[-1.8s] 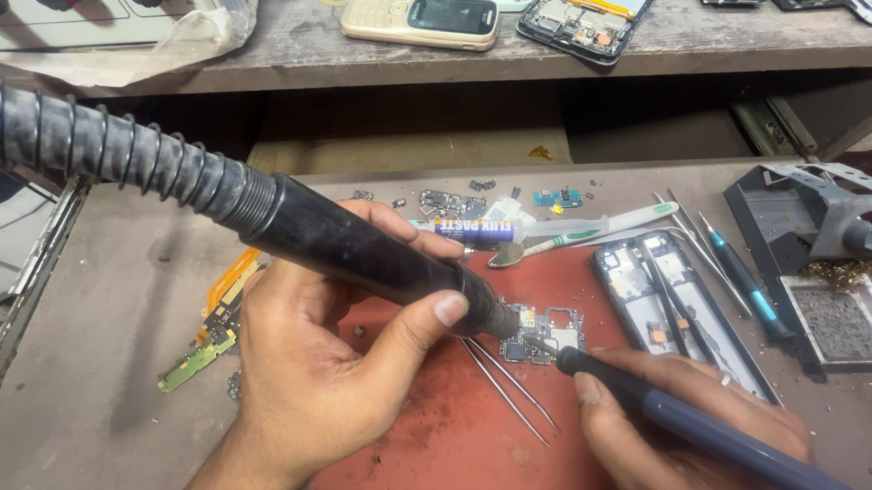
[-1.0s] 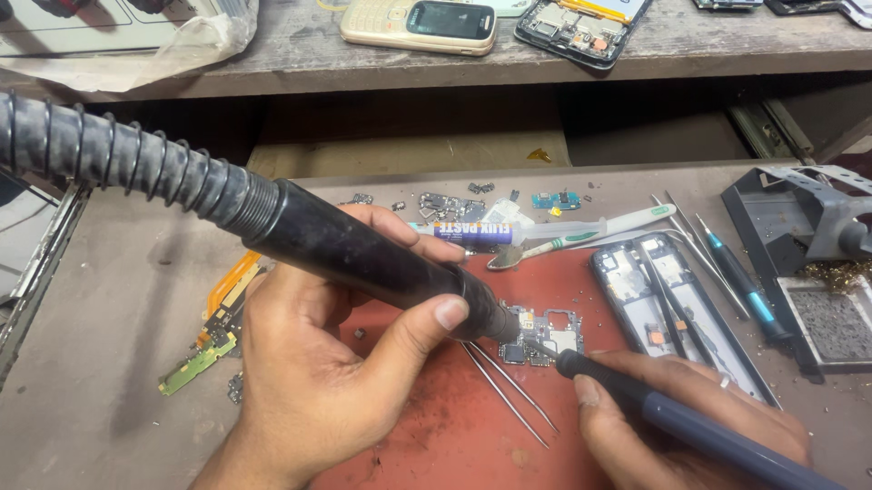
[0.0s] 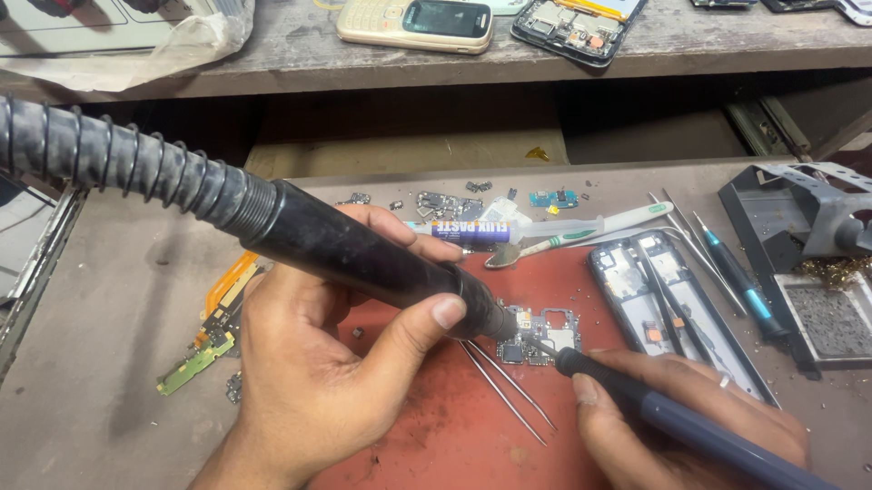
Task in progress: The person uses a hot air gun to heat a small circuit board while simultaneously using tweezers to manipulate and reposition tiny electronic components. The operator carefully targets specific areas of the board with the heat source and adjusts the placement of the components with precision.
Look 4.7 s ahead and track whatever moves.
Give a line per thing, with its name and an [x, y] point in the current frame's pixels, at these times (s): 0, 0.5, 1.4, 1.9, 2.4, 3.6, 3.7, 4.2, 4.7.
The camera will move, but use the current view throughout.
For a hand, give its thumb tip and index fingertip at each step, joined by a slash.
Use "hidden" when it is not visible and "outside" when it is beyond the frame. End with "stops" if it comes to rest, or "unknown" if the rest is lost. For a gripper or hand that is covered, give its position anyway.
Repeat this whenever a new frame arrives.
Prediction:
blue-handled soldering iron: [681, 423] [680, 425] [679, 426] [680, 426] [679, 426] [682, 429] [677, 429] [675, 431] [716, 435]
right hand: [585, 388]/[602, 354] [586, 388]/[598, 357] [587, 389]/[601, 358] [585, 387]/[599, 355] [584, 389]/[598, 360] [583, 391]/[600, 361] [581, 389]/[594, 361] [580, 391]/[594, 361] [614, 381]/[631, 352]

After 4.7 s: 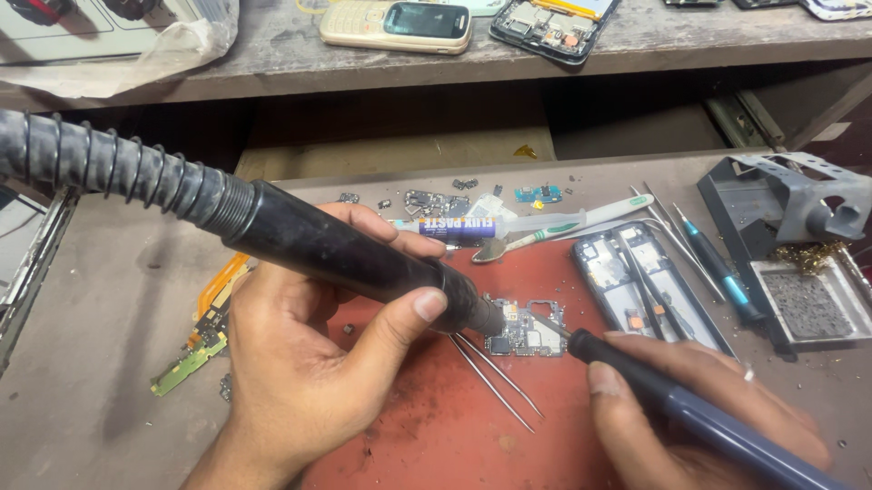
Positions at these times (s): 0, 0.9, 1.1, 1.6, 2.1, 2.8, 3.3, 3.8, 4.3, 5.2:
black hot air gun: [345, 256] [359, 217] [437, 201] [478, 187] [476, 184] [450, 189] [459, 193] [465, 188] [462, 170] [342, 170]
blue-handled soldering iron: [703, 418] [859, 264] [817, 234] [755, 220] outside stops
silver tweezers: [489, 374] [489, 374] [489, 374] [489, 374] [489, 374] [489, 374] [489, 374] [502, 365] [497, 370] [744, 282]
left hand: [427, 297]/[386, 225] [481, 251]/[410, 175] [541, 220]/[483, 161] [568, 210]/[518, 151] [570, 205]/[515, 147] [552, 215]/[491, 144] [580, 224]/[510, 141] [588, 222]/[522, 149] [603, 198]/[531, 102] [477, 202]/[396, 124]
right hand: [603, 369]/[621, 340] [782, 230]/[787, 231] [737, 200]/[744, 207] [674, 204]/[685, 201] [662, 235]/[690, 240] [630, 285]/[638, 272] [582, 344]/[578, 332] [510, 389]/[508, 352] [547, 403]/[527, 388] [719, 312]/[706, 272]

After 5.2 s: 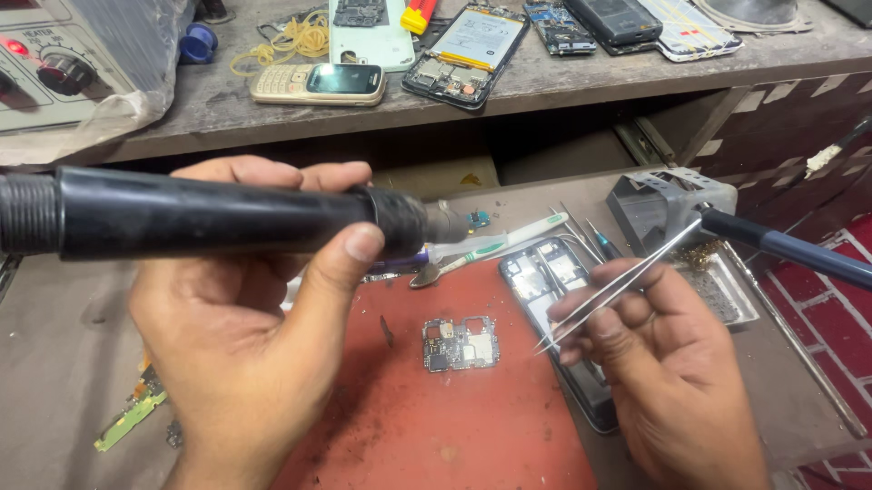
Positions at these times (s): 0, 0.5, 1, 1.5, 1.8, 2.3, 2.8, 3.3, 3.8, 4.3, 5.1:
black hot air gun: [238, 218] [279, 266] [296, 274] [289, 279] [271, 281] [262, 278] [264, 280] [268, 283] [268, 280] [267, 281] [261, 283]
silver tweezers: [620, 286] [588, 281] [588, 281] [576, 276] [573, 275] [566, 276] [564, 276] [570, 274] [547, 303] [543, 305] [539, 312]
left hand: [363, 236]/[285, 177] [369, 286]/[320, 230] [372, 297]/[330, 242] [372, 297]/[322, 245] [359, 304]/[310, 246] [349, 296]/[301, 244] [348, 299]/[305, 248] [350, 300]/[306, 246] [352, 302]/[304, 248] [350, 301]/[303, 247] [347, 299]/[296, 245]
right hand: [603, 313]/[595, 280] [565, 311]/[574, 279] [573, 312]/[582, 279] [564, 299]/[574, 276] [562, 300]/[572, 275] [559, 297]/[569, 274] [556, 300]/[566, 278] [562, 298]/[569, 274] [543, 336]/[544, 303] [546, 335]/[549, 303] [536, 346]/[539, 316]

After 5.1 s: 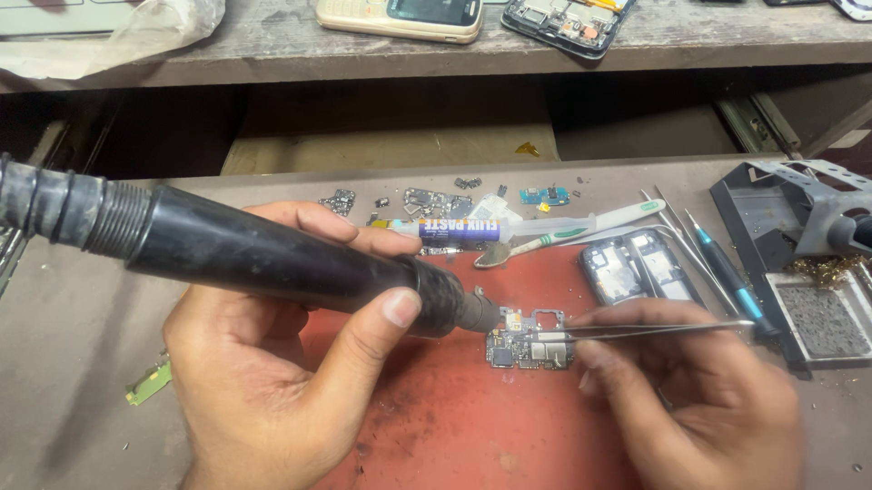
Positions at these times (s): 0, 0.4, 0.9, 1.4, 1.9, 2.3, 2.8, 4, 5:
silver tweezers: [640, 331] [740, 306] [765, 293] [658, 341] [636, 331] [626, 335] [622, 337] [628, 332] [700, 300]
right hand: [600, 356]/[607, 321] [769, 313]/[755, 317] [808, 297]/[775, 295] [610, 355]/[625, 317] [595, 347]/[603, 312] [586, 355]/[597, 317] [580, 353]/[591, 317] [590, 355]/[603, 315] [749, 298]/[716, 294]

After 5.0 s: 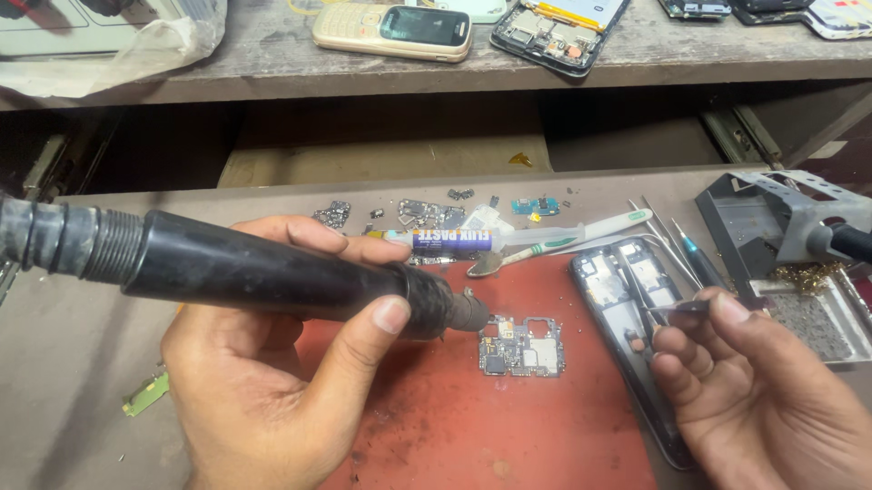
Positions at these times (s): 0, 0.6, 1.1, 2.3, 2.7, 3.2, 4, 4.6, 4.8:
silver tweezers: [688, 309] [631, 337] [617, 340] [628, 346] [629, 347] [622, 373] stops
right hand: [735, 307]/[704, 302] [593, 357]/[602, 322] [578, 361]/[583, 327] [581, 364]/[588, 332] [583, 362]/[594, 329] [567, 367]/[584, 343] [563, 366]/[581, 341] stops

